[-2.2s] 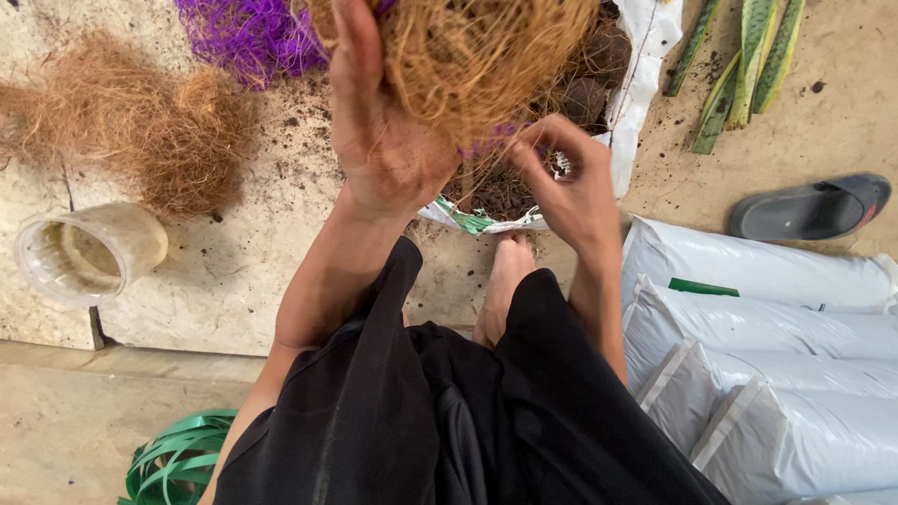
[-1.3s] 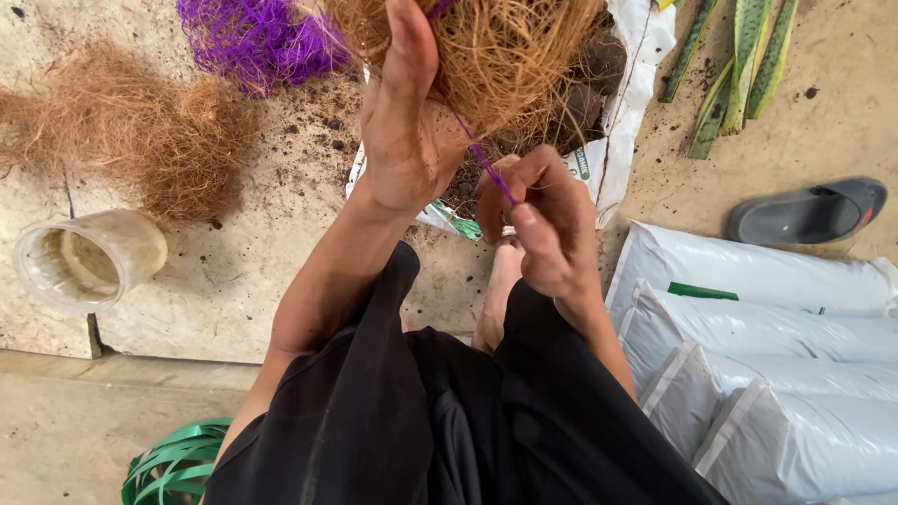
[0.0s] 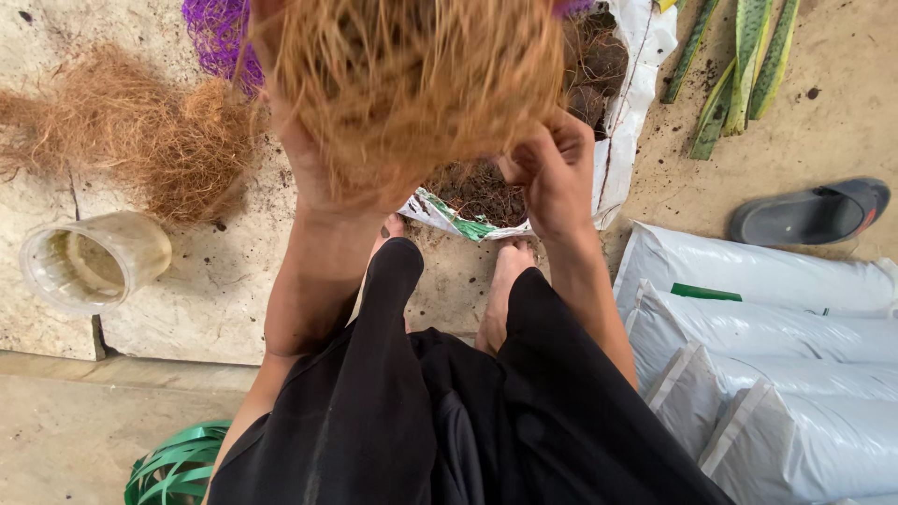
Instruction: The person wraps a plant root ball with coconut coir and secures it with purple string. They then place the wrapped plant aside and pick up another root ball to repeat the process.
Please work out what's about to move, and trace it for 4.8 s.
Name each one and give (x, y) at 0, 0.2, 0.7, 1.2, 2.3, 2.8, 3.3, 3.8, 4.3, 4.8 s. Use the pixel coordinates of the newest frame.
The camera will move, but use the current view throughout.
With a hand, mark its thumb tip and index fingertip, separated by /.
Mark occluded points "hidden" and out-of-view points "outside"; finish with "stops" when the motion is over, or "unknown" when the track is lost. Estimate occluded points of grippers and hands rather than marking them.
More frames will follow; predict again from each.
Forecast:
coir-wrapped plant root ball: (418, 77) (481, 87) (539, 75) (541, 85) (429, 59) (470, 87) (423, 76) (466, 89) (481, 150) (510, 154)
length of purple string: (568, 7) (500, 130) (649, 45) (550, 89) (500, 138) (537, 155) (459, 123) (478, 154) (467, 190) (565, 145)
left hand: (349, 51)/outside (417, 76)/(418, 55) (544, 142)/(500, 5) (539, 136)/(520, 20) (409, 112)/(400, 62) (432, 105)/(447, 143) (388, 112)/(401, 78) (449, 122)/(415, 67) (407, 111)/(473, 105) (502, 190)/(524, 117)
right hand: (523, 119)/(510, 128) (616, 90)/(602, 111) (712, 77)/(669, 80) (559, 127)/(553, 126) (501, 205)/(504, 203) (544, 180)/(586, 111) (583, 149)/(631, 96) (514, 181)/(502, 191) (547, 175)/(528, 189) (650, 152)/(626, 166)

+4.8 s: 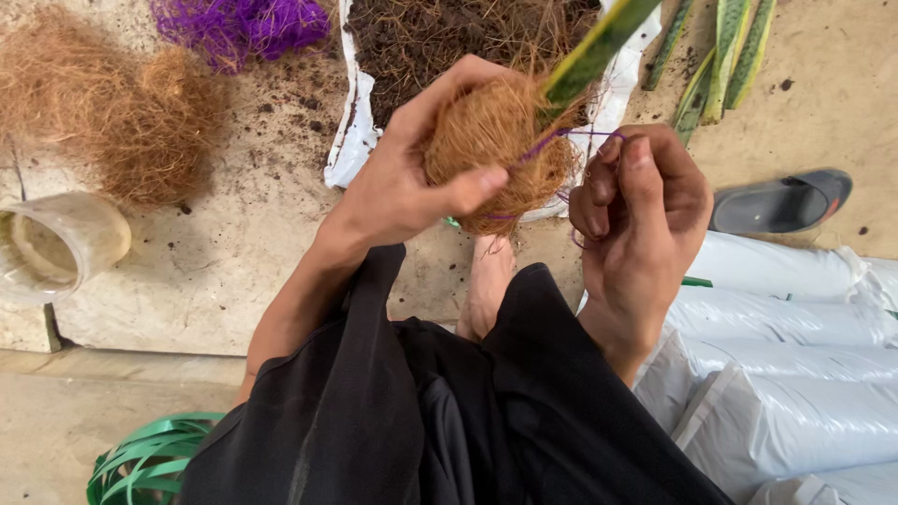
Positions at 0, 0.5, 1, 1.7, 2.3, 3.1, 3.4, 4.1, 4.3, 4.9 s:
coir-wrapped plant root ball: (498, 147) (493, 87) (503, 72) (474, 68) (498, 54) (512, 105) (516, 141) (516, 76) (501, 68) (480, 60)
length of purple string: (554, 137) (548, 123) (516, 111) (499, 116) (514, 141) (512, 163) (475, 129) (541, 113) (514, 108) (531, 96)
left hand: (490, 186)/(512, 107) (515, 131)/(480, 14) (500, 117)/(477, 17) (477, 111)/(414, 33) (484, 117)/(444, 23) (435, 123)/(487, 55) (501, 177)/(516, 90) (510, 139)/(480, 38) (493, 123)/(447, 28) (478, 122)/(451, 24)
right hand: (643, 147)/(616, 160) (565, 176)/(559, 179) (511, 177)/(508, 181) (506, 171)/(505, 181) (526, 183)/(516, 191) (553, 156)/(535, 151) (657, 137)/(623, 149) (568, 163)/(548, 161) (533, 176)/(520, 173) (541, 188)/(527, 178)

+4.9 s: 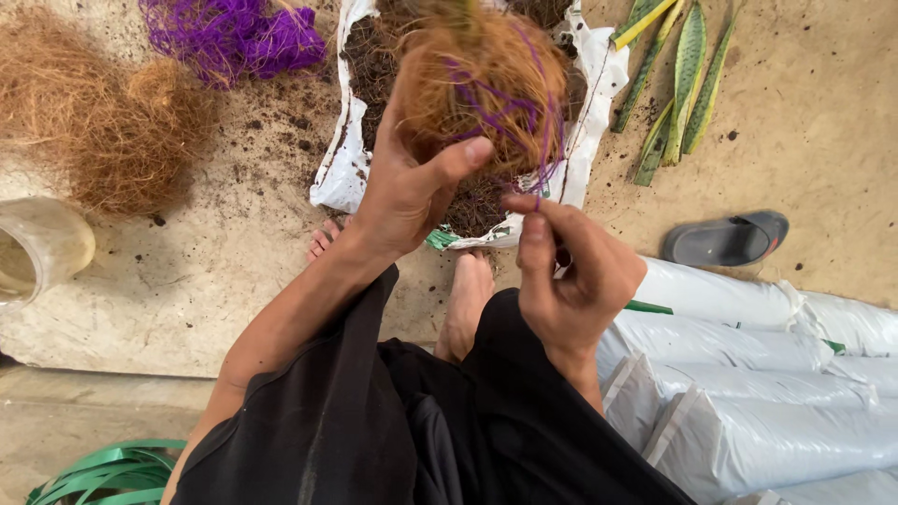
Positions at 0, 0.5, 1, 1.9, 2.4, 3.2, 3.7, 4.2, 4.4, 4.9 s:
coir-wrapped plant root ball: (484, 91) (473, 93) (444, 97) (417, 92) (454, 145) (517, 156) (509, 109) (502, 114) (488, 111) (470, 108)
length of purple string: (530, 126) (495, 125) (473, 134) (486, 149) (459, 150) (563, 145) (531, 119) (514, 126) (498, 135) (466, 141)
left hand: (481, 147)/(457, 58) (419, 126)/(474, 113) (375, 122)/(446, 109) (329, 133)/(430, 64) (355, 118)/(495, 80) (527, 180)/(531, 102) (501, 147)/(479, 69) (486, 144)/(471, 80) (457, 121)/(453, 64) (398, 92)/(435, 75)
right hand: (537, 210)/(524, 200) (490, 196)/(477, 199) (513, 172)/(503, 192) (576, 168)/(563, 190) (537, 145)/(527, 170) (610, 148)/(587, 154) (528, 169)/(513, 178) (519, 195)/(503, 202) (513, 203)/(500, 205) (499, 194)/(495, 217)

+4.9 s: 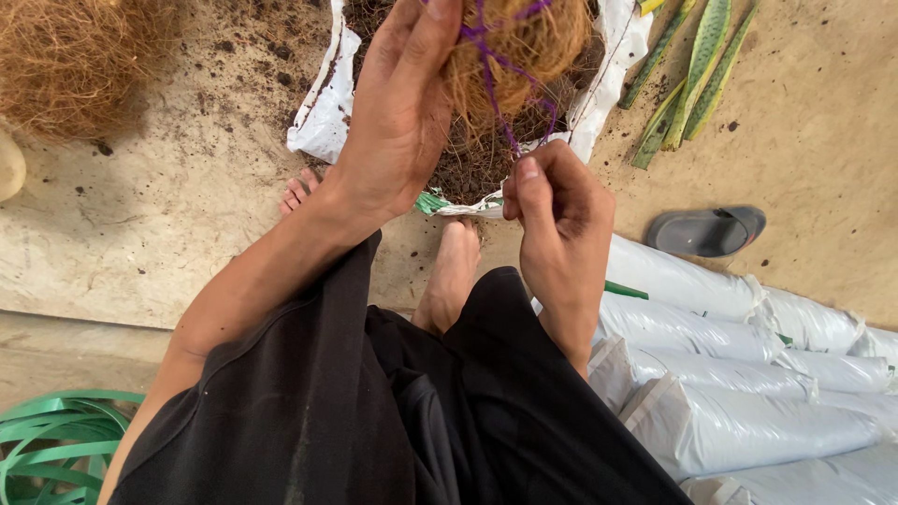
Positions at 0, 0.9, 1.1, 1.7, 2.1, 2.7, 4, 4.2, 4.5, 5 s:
coir-wrapped plant root ball: (512, 49) (469, 41) (492, 54) (443, 40) (504, 51) (548, 114) (495, 50) (510, 55) (512, 78) (520, 158)
length of purple string: (494, 91) (442, 78) (482, 115) (528, 100) (514, 110) (583, 136) (492, 101) (507, 107) (525, 74) (562, 167)
left hand: (429, 13)/outside (366, 16)/(453, 4) (388, 21)/outside (336, 10)/outside (476, 87)/outside (565, 210)/(561, 43) (464, 56)/outside (461, 49)/outside (466, 71)/(507, 1) (484, 171)/(558, 101)
right hand: (525, 160)/(515, 187) (509, 153)/(566, 88) (466, 151)/(485, 118) (584, 144)/(567, 171) (582, 181)/(561, 201) (604, 149)/(578, 175) (560, 185)/(540, 213) (590, 172)/(567, 198) (602, 146)/(578, 180) (620, 150)/(588, 140)

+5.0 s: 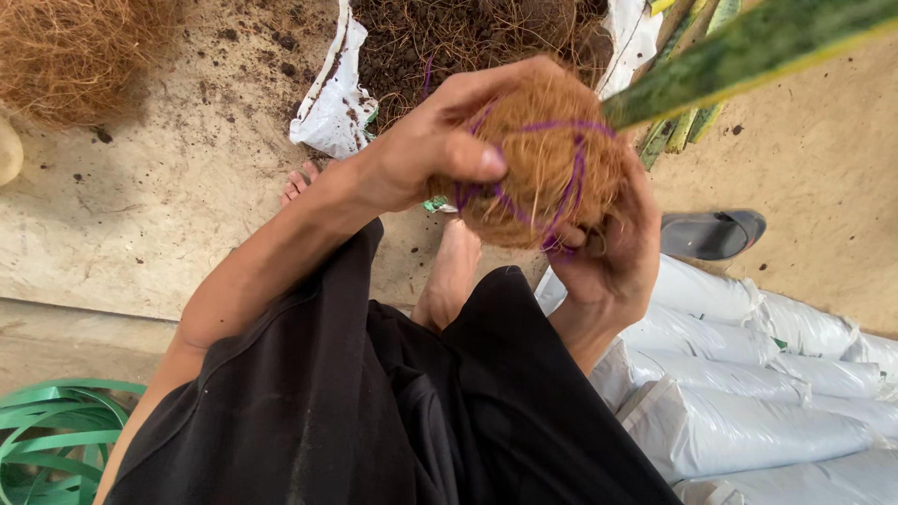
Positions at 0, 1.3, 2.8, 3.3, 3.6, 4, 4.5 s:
coir-wrapped plant root ball: (537, 159) (542, 98) (554, 50) (576, 48) (505, 85) (520, 85) (554, 99)
length of purple string: (572, 168) (563, 87) (549, 45) (570, 41) (526, 100) (554, 82) (575, 92)
left hand: (501, 171)/(579, 100) (559, 154)/(533, 47) (517, 105)/(522, 23) (500, 58)/(538, 1) (432, 31)/(526, 49) (496, 90)/outside (539, 166)/(547, 65)
right hand: (634, 153)/(602, 141) (611, 137)/(596, 151) (567, 125)/(555, 156) (551, 132)/(544, 139) (620, 137)/(589, 158) (653, 161)/(624, 189) (625, 144)/(601, 166)

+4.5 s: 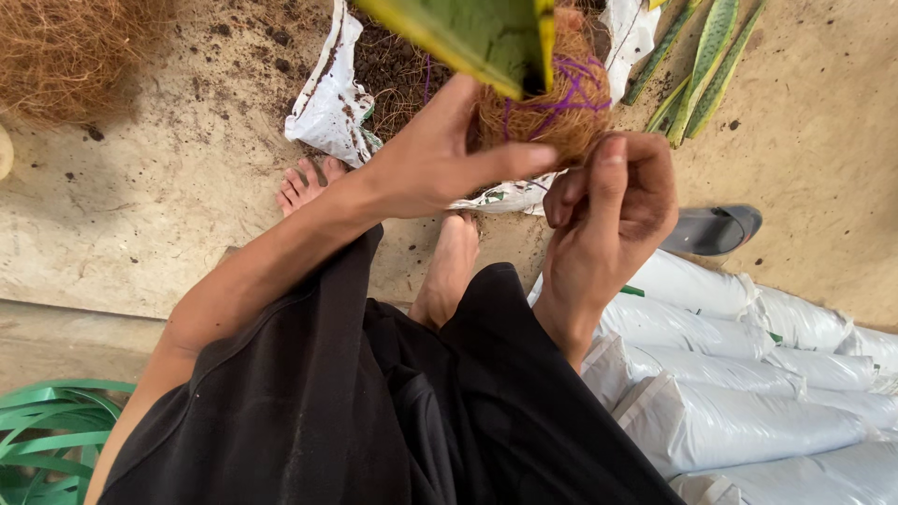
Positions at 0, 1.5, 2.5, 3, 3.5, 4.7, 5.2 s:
coir-wrapped plant root ball: (547, 98) (578, 37) (520, 88) (503, 169) (546, 124) (508, 13) (483, 8)
length of purple string: (568, 91) (577, 57) (512, 104) (506, 187) (570, 129) (512, 77) (502, 45)
left hand: (532, 167)/(540, 63) (527, 94)/(524, 1) (446, 33)/(539, 31) (496, 181)/(539, 98) (544, 128)/(559, 56) outside (448, 3)/outside
right hand: (620, 145)/(596, 167) (549, 143)/(538, 144) (568, 160)/(537, 171) (636, 134)/(604, 147) (627, 135)/(608, 144) (555, 167)/(549, 174) (587, 152)/(628, 116)

